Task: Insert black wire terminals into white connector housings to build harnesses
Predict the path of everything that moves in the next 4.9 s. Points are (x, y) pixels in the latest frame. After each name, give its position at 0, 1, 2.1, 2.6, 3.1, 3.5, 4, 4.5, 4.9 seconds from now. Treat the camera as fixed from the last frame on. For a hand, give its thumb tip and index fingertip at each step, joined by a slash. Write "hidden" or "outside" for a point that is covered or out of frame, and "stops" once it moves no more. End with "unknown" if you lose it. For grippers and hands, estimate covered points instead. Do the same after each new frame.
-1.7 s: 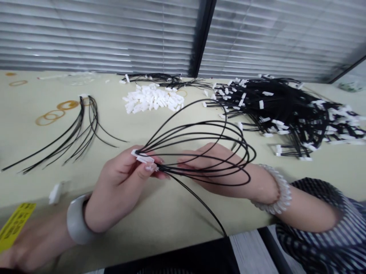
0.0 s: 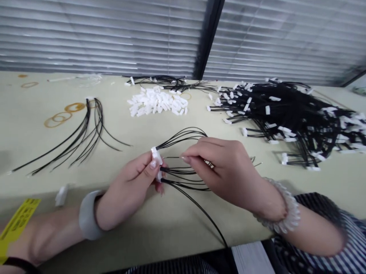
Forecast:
looped black wire harness with white connectors: (182, 156) (183, 160) (175, 147) (173, 141) (171, 145) (173, 145) (176, 156) (174, 158) (174, 160)
left hand: (163, 159)/(166, 170) (159, 155)/(163, 167) (151, 158)/(158, 161) (147, 153)/(152, 159) (146, 147)/(149, 153) (149, 150)/(153, 156) (159, 158)/(165, 168) (160, 161)/(165, 173) (165, 165)/(170, 177)
right hand: (191, 160)/(184, 163) (194, 152)/(195, 154) (193, 171)/(198, 180) (203, 170)/(207, 177) (196, 199)/(182, 196) (291, 107)/(279, 117) (187, 159)/(186, 170) (186, 163)/(192, 175) (178, 163)/(180, 174)

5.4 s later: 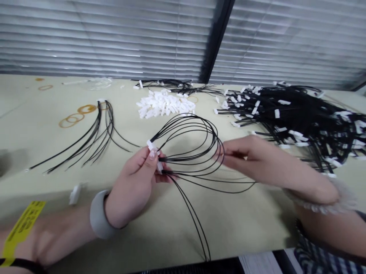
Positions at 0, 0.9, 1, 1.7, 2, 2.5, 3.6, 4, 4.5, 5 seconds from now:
looped black wire harness with white connectors: (186, 148) (184, 145) (185, 148) (185, 154) (186, 156) (185, 158) (180, 142) (183, 143) (184, 146) (182, 148)
left hand: (160, 149)/(162, 157) (159, 147)/(162, 156) (160, 149)/(163, 158) (168, 156)/(170, 166) (168, 156)/(170, 167) (170, 159)/(172, 172) (154, 144)/(158, 150) (159, 145)/(161, 154) (162, 147)/(164, 156) (159, 146)/(163, 157)
right hand: (218, 160)/(221, 167) (303, 120)/(292, 124) (301, 95)/(294, 89) (196, 154)/(192, 161) (195, 154)/(193, 162) (195, 157)/(189, 162) (212, 200)/(221, 210) (199, 192)/(196, 193) (205, 187)/(185, 190) (202, 187)/(198, 191)

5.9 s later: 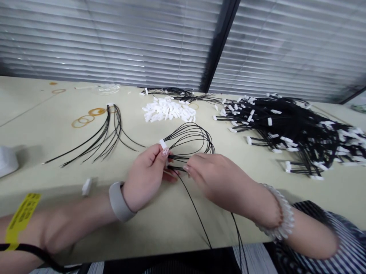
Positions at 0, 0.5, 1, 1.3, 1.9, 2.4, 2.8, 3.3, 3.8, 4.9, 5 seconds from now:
looped black wire harness with white connectors: (186, 148) (185, 145) (186, 146) (185, 144) (185, 144) (186, 156) (185, 158) (185, 161) (185, 158) (187, 148) (189, 151)
left hand: (170, 148)/(172, 158) (165, 145)/(168, 154) (169, 148)/(171, 156) (166, 146)/(169, 153) (166, 144)/(167, 153) (172, 153)/(176, 163) (174, 153)/(176, 166) (178, 157)/(177, 170) (175, 154)/(176, 166) (168, 150)/(169, 158) (168, 150)/(169, 159)
right hand: (192, 170)/(195, 179) (187, 168)/(198, 191) (188, 167)/(195, 184) (200, 172)/(206, 182) (298, 98)/(285, 89) (195, 156)/(195, 166) (195, 158)/(193, 167) (193, 158)/(197, 166) (200, 163)/(191, 164) (292, 166)/(289, 143) (296, 139)/(296, 120)

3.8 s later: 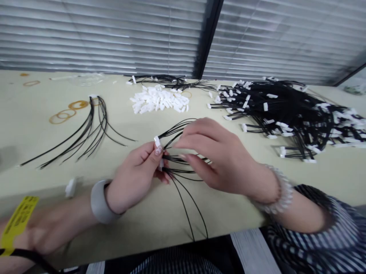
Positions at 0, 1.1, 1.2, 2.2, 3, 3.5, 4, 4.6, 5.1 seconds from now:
looped black wire harness with white connectors: (176, 151) (177, 139) (180, 143) (176, 147) (175, 150) (176, 151) (173, 155) (180, 143) (175, 146)
left hand: (166, 147)/(168, 159) (158, 143)/(159, 152) (158, 143)/(160, 153) (163, 144)/(165, 156) (164, 146)/(165, 161) (164, 147)/(166, 160) (164, 147)/(164, 162) (161, 142)/(163, 156) (159, 141)/(163, 156)
right hand: (192, 155)/(182, 157) (292, 152)/(289, 127) (298, 122)/(300, 99) (184, 139)/(183, 149) (178, 149)/(185, 157) (182, 149)/(184, 155) (174, 152)/(179, 162) (280, 156)/(277, 156) (179, 136)/(182, 143)

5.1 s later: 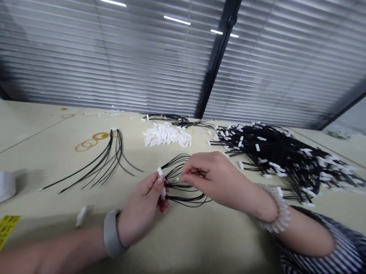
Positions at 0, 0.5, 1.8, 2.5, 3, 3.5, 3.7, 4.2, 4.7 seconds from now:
looped black wire harness with white connectors: (180, 181) (180, 183) (180, 194) hidden hidden hidden hidden hidden hidden
black wire bundle with one white connector: (109, 160) (109, 160) (109, 160) (109, 160) (111, 161) (111, 80) (162, 83) (199, 168) (202, 192)
small white connector housing: (81, 216) (81, 216) (81, 216) (81, 216) (81, 216) (81, 216) (81, 216) outside (188, 149)
left hand: (166, 175)/(168, 189) (167, 176)/(169, 190) (171, 185)/(170, 198) (137, 156)/(149, 149) (119, 125)/(116, 125) (97, 9)/(103, 16) (134, 21)/(148, 17) (166, 146)/(166, 149) (170, 178)/(170, 177)
right hand: (184, 174)/(186, 179) (187, 176)/(198, 186) (176, 184)/(184, 193) unknown

